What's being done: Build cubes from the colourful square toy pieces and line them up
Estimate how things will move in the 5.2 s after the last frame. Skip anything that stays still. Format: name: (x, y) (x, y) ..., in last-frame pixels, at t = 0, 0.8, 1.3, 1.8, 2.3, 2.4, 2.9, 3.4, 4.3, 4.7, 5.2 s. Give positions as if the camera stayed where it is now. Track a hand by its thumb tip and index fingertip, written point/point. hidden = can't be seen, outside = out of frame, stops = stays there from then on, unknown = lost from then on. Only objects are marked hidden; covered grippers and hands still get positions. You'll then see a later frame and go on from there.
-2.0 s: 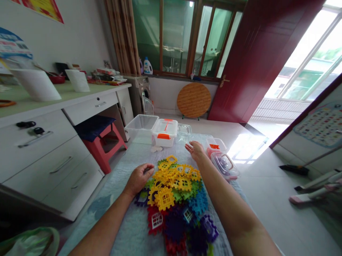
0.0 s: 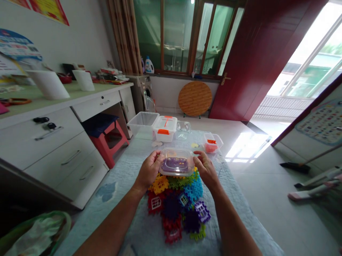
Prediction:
clear box with pink latches: (176, 165) (177, 165) (179, 164) (176, 161) (173, 155) (171, 155) (153, 146) (170, 162) (178, 173) (173, 172) (172, 170)
clear lid with handle: (176, 160) (178, 163) (179, 164) (177, 163) (187, 170) (189, 169) (186, 166) (190, 164) (182, 171) (175, 168) (173, 167)
left hand: (163, 155)/(166, 154) (163, 158)/(166, 152) (168, 177)/(168, 150) (169, 174)/(166, 147) (155, 165)/(170, 154) (153, 165)/(169, 157) (146, 157)/(145, 138) (163, 175)/(157, 147) (172, 187)/(167, 157) (168, 186)/(154, 153) (166, 186)/(152, 152)
right hand: (195, 158)/(193, 154) (194, 158)/(189, 157) (196, 158)/(196, 156) (195, 165)/(193, 156) (194, 164)/(189, 161) (194, 163)/(190, 160) (193, 162)/(189, 160) (200, 160)/(197, 156) (201, 164)/(198, 154) (195, 162)/(188, 160) (192, 168)/(187, 157)

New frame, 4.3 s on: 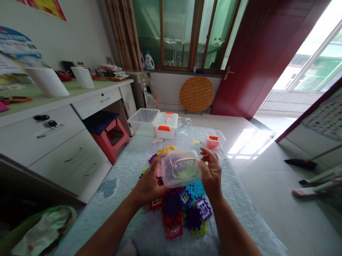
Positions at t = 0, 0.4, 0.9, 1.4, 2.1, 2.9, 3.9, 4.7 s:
clear box with pink latches: (179, 170) (174, 168) (172, 167) (169, 166) (171, 167) (173, 167) (191, 152) (197, 145)
clear lid with handle: (182, 168) (176, 165) (173, 164) (171, 162) (172, 164) (173, 165) (192, 148) (197, 141)
left hand: (172, 184)/(167, 154) (169, 183)/(153, 149) (166, 182)/(152, 149) (154, 182)/(155, 149) (157, 160)/(160, 153) (162, 161)/(160, 150) (156, 147)/(157, 141) (152, 158)/(153, 156)
right hand: (202, 161)/(199, 150) (196, 159)/(188, 156) (192, 164)/(187, 153) (188, 162)/(185, 154) (189, 159)/(185, 157) (189, 161)/(190, 150) (205, 153)/(205, 152) (205, 149)/(208, 152)

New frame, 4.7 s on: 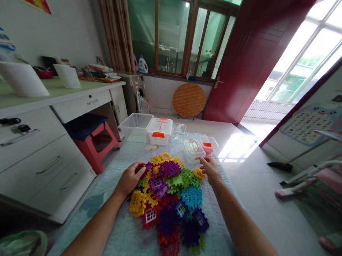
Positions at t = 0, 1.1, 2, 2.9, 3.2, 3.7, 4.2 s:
clear box with pink latches: (194, 151) (194, 151) (194, 151) (194, 151) (194, 151) (190, 151) (197, 143)
clear lid with handle: (194, 148) (194, 148) (194, 148) (194, 148) (194, 148) (190, 148) (197, 140)
small clear open tub: (209, 146) (213, 170) (164, 173) (217, 170) (213, 173) stops
bunch of orange toy pieces: (207, 148) (213, 173) (163, 174) (167, 179) stops
left hand: (146, 167)/(146, 165) (146, 169)/(146, 166) (144, 166)/(153, 163) (157, 179)/(159, 169) (154, 175)/(156, 167) stops
right hand: (200, 156)/(202, 159) (221, 173)/(217, 174) (181, 170)/(180, 175) (224, 178)/(223, 177) (221, 182)/(217, 176) (191, 158)/(192, 150) (198, 148)/(198, 145)

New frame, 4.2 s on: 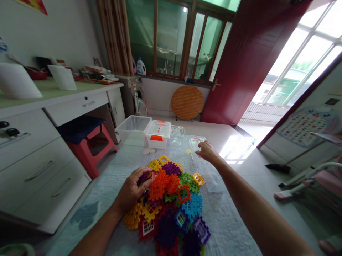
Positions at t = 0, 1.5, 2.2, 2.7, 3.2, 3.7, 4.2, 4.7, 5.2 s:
clear box with pink latches: (197, 146) (192, 137) stops
clear lid with handle: (197, 143) (192, 134) stops
small clear open tub: (213, 182) (213, 182) (214, 158) (205, 146) stops
bunch of orange toy pieces: (166, 186) (166, 186) (166, 186) (166, 186) (166, 186) (168, 182) (168, 176) (171, 183) (171, 183)
left hand: (151, 180)/(152, 172) (151, 179)/(152, 173) (149, 179)/(150, 172) (149, 177)/(149, 170) (154, 197)/(154, 171) (166, 192)/(164, 170) (156, 180)/(157, 164) (156, 219)/(151, 176) outside/(167, 202)
right hand: (197, 152)/(198, 148) (200, 141)/(199, 137) (216, 166)/(213, 167) (207, 149)/(206, 148) (190, 171)/(192, 159) (172, 193)/(173, 173) (191, 178)/(191, 172) (184, 184)/(185, 167) (185, 177)/(188, 168)

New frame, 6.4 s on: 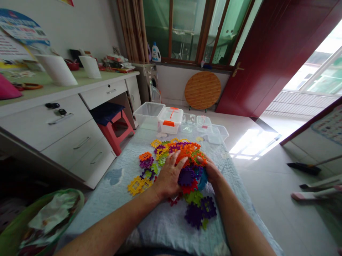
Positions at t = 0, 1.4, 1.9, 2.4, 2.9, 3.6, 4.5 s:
pile of colourful square toy pieces: (179, 176) (175, 175) (177, 178) (177, 180) (173, 180) stops
left hand: (185, 184)/(187, 159) (156, 174)/(153, 148) (165, 172)/(162, 148) (174, 158)/(171, 139) (165, 141)/(164, 139) (164, 166)/(167, 152) (165, 203)/(166, 171)
right hand: (197, 157)/(193, 151) (182, 141)/(184, 136) (178, 154)/(173, 148) (187, 149)/(186, 150) (191, 163)/(192, 148) (190, 155)/(190, 146) (180, 200)/(177, 166)

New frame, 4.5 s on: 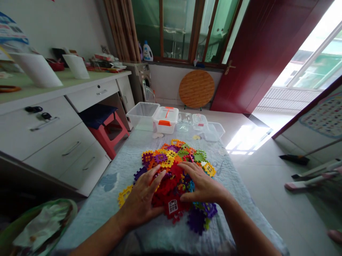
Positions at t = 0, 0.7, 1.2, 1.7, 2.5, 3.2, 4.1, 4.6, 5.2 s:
left hand: (165, 206)/(165, 172) (168, 177)/(177, 166) (183, 154)/(184, 144) (182, 146)/(178, 146) (173, 159)/(174, 160) (171, 142)/(171, 139) (163, 159)/(163, 144) (137, 212)/(139, 177) (138, 179)/(138, 166)
right hand: (181, 201)/(176, 166) (184, 176)/(177, 163) (198, 155)/(199, 148) (207, 157)/(204, 152) (187, 149)/(182, 147) (177, 150)/(176, 142) (194, 165)/(195, 150) (214, 157)/(210, 158) (214, 160)/(209, 157)

